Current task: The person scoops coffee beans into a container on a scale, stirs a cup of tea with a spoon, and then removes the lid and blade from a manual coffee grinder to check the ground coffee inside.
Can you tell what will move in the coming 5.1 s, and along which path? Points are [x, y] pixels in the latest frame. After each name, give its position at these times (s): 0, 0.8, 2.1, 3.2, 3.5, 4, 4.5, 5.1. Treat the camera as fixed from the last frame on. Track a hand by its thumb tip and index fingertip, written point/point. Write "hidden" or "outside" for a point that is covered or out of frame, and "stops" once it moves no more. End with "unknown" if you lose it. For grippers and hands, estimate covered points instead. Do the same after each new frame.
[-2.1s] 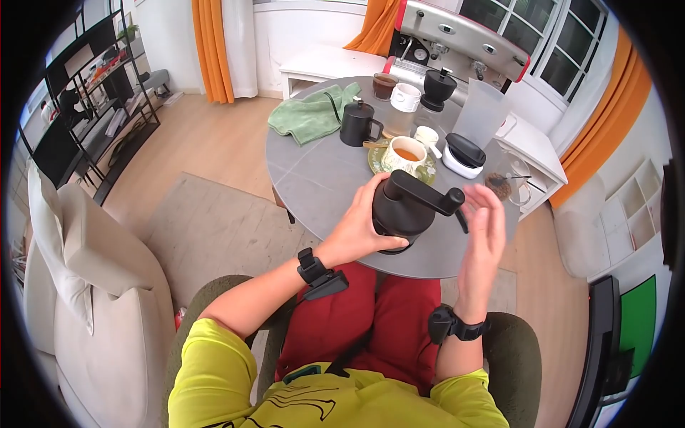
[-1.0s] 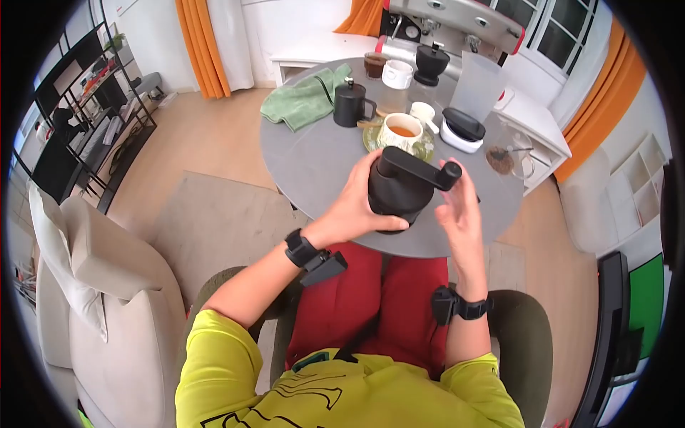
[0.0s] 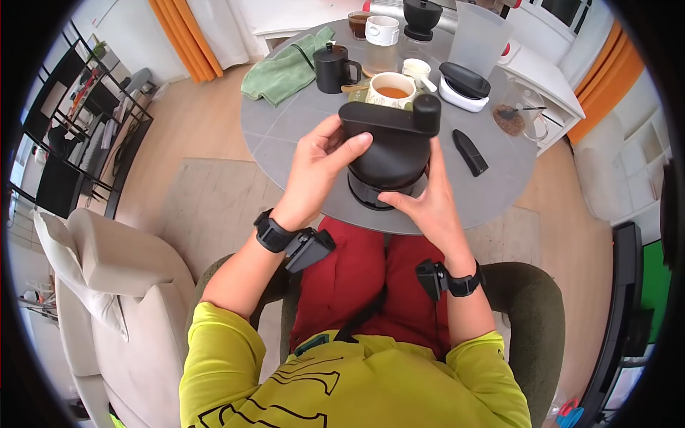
black grinder lid with crank handle: [387, 144] [298, 125] [301, 130] [301, 117] stops
translucent dark grinder bowl with coffee grounds: [378, 195] [386, 159] [386, 160] [396, 169] [397, 169] [395, 168] [396, 166] [387, 163]
curved metal grinder blade with black shaft: hidden [384, 167] [384, 167] [389, 167] [394, 168] [395, 172] [391, 168] [381, 142]
left hand: [367, 139]/[370, 116] [284, 121]/[283, 112] [284, 140]/[284, 118] [375, 166]/[389, 155] [387, 168]/[393, 152] [389, 155]/[396, 143] [387, 167]/[392, 154] [365, 137]/[369, 121]

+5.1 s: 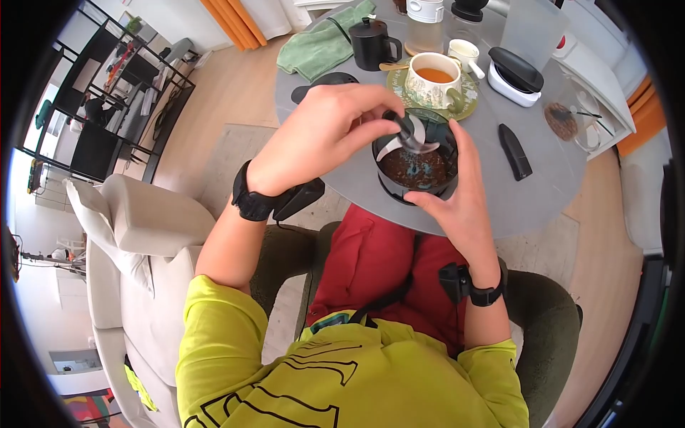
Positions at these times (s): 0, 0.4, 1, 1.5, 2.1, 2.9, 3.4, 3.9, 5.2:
translucent dark grinder bowl with coffee grounds: [416, 158] [415, 156] [412, 156] [428, 153] [435, 223] [400, 236] [425, 231] [413, 252] [448, 214]
curved metal grinder blade with black shaft: [408, 137] [331, 107] [335, 142] [334, 152] stops
left hand: [390, 130]/[396, 112] [311, 103]/[314, 90] [336, 139]/[337, 124] [338, 147]/[337, 118] [358, 228]/[378, 143] [363, 258]/[392, 180] [344, 243]/[369, 134] [344, 252]/[376, 147] [343, 241]/[372, 149]
right hand: [408, 197]/[456, 122] [405, 198]/[456, 122] [402, 196]/[457, 120] [413, 199]/[487, 122] [410, 276]/[517, 181] [382, 288]/[464, 193] [406, 284]/[489, 192] [396, 313]/[486, 206] [419, 271]/[519, 188]

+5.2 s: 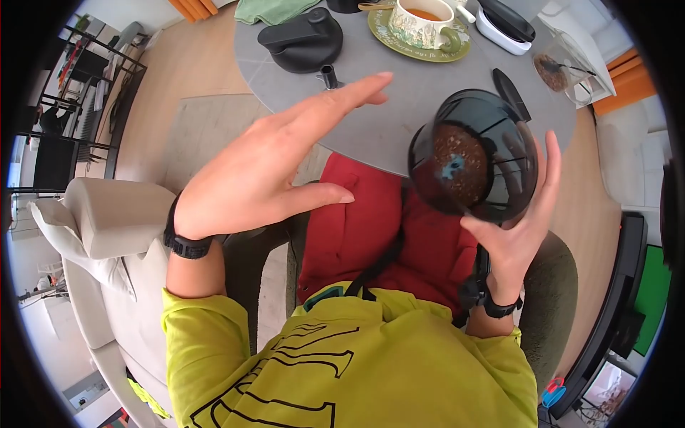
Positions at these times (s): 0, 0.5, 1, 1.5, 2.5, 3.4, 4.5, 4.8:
translucent dark grinder bowl with coffee grounds: [473, 158] [458, 241] [460, 256] [439, 184] [432, 291] [441, 104] [446, 108] [449, 102]
curved metal grinder blade with black shaft: [331, 78] [331, 78] [331, 78] [331, 78] [331, 78] [331, 78] [479, 83] [458, 98]
left hand: [349, 200]/[388, 75] [338, 200]/[388, 89] [325, 187]/[388, 95] [333, 149]/[357, 67] [327, 147]/[361, 90] [320, 86]/[322, 57] [452, 68]/[464, 51] [441, 86]/[451, 71]
right hand: [446, 228]/[544, 132] [481, 315]/[567, 187] [562, 370]/[580, 188] [422, 244]/[522, 132] [586, 325]/[535, 243] [431, 143]/[498, 71] [430, 148]/[492, 76] [427, 149]/[481, 74]

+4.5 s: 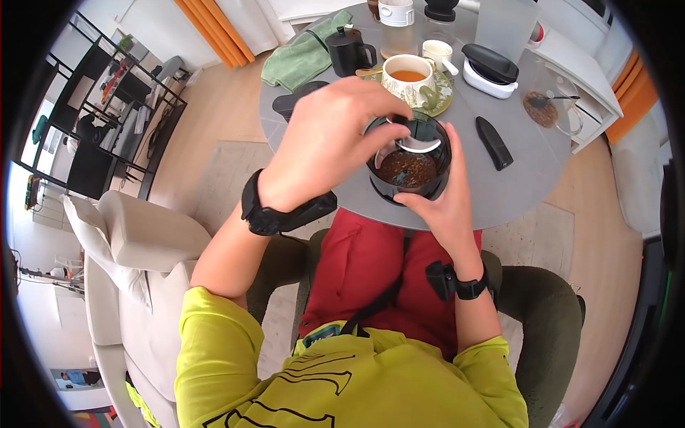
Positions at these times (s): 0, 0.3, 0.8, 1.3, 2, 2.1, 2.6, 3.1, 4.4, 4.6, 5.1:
black grinder lid with crank handle: [300, 97] [300, 97] [300, 97] [300, 97] [304, 102] [296, 90] [315, 77] [377, 124] [383, 127] [384, 128] [388, 134]
translucent dark grinder bowl with coffee grounds: [409, 160] [413, 158] [416, 157] [407, 154] [408, 155] [407, 156] [391, 149] [388, 177] stops
curved metal grinder blade with black shaft: [408, 138] [410, 152] [412, 159] [390, 163] [390, 163] [390, 163] [390, 163] hidden hidden hidden hidden
left hand: [395, 128]/[404, 112] [400, 143]/[408, 129] [403, 153]/[409, 141] [292, 97]/[269, 56] [289, 107]/[285, 91] [276, 97]/[272, 81] [279, 78]/[283, 55] [354, 115]/[360, 84] [358, 119]/[371, 86] [358, 120]/[366, 92] [372, 141]/[366, 101]
right hand: [396, 196]/[450, 126] [394, 197]/[444, 126] [394, 198]/[446, 126] [392, 195]/[445, 123] [397, 191]/[446, 125] [394, 191]/[442, 125] [378, 183]/[428, 114] [378, 184]/[429, 116] [377, 185]/[429, 116] [378, 185]/[429, 116] [379, 186]/[423, 118]

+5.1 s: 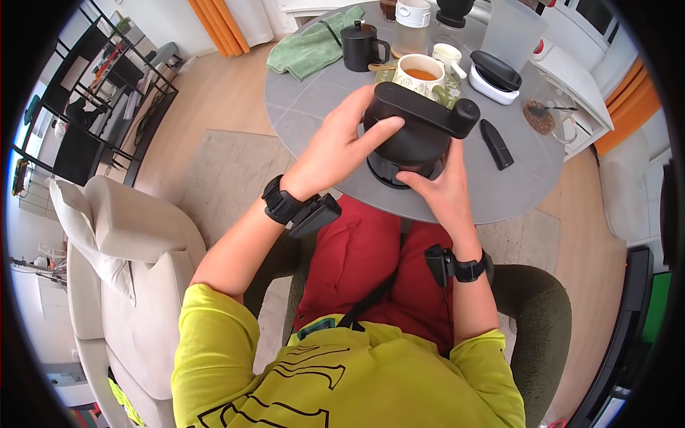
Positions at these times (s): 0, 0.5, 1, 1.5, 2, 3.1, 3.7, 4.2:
left hand: [396, 132]/[390, 93] [412, 152]/[397, 92] [410, 151]/[394, 93] [406, 147]/[394, 96] [410, 153]/[396, 95] stops
right hand: [397, 176]/[441, 115] [450, 150]/[492, 86] [475, 128]/[482, 94] [520, 140]/[519, 110] [471, 136]/[474, 103] [517, 131]/[518, 101] [503, 129]/[502, 98] [518, 86]/[517, 78]

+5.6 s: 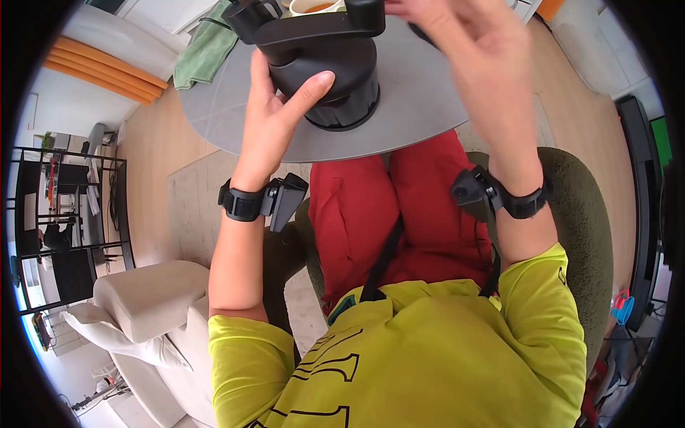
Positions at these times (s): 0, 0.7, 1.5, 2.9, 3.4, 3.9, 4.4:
black grinder lid with crank handle: [323, 56] [322, 63] [323, 65] [326, 54] [325, 53] [258, 18] [217, 73]
translucent dark grinder bowl with coffee grounds: [342, 109] [342, 109] [342, 109] [340, 113] [341, 114] [331, 86] [330, 78]
left hand: [332, 73]/[296, 33] [327, 74]/[292, 28] [326, 73]/[287, 25] [292, 65]/[277, 38] [297, 61]/[288, 36] [220, 30]/[216, 15] [201, 79]/[197, 72]
right hand: outside outside [441, 9]/outside [345, 122]/[366, 31] [340, 119]/[365, 38] stops

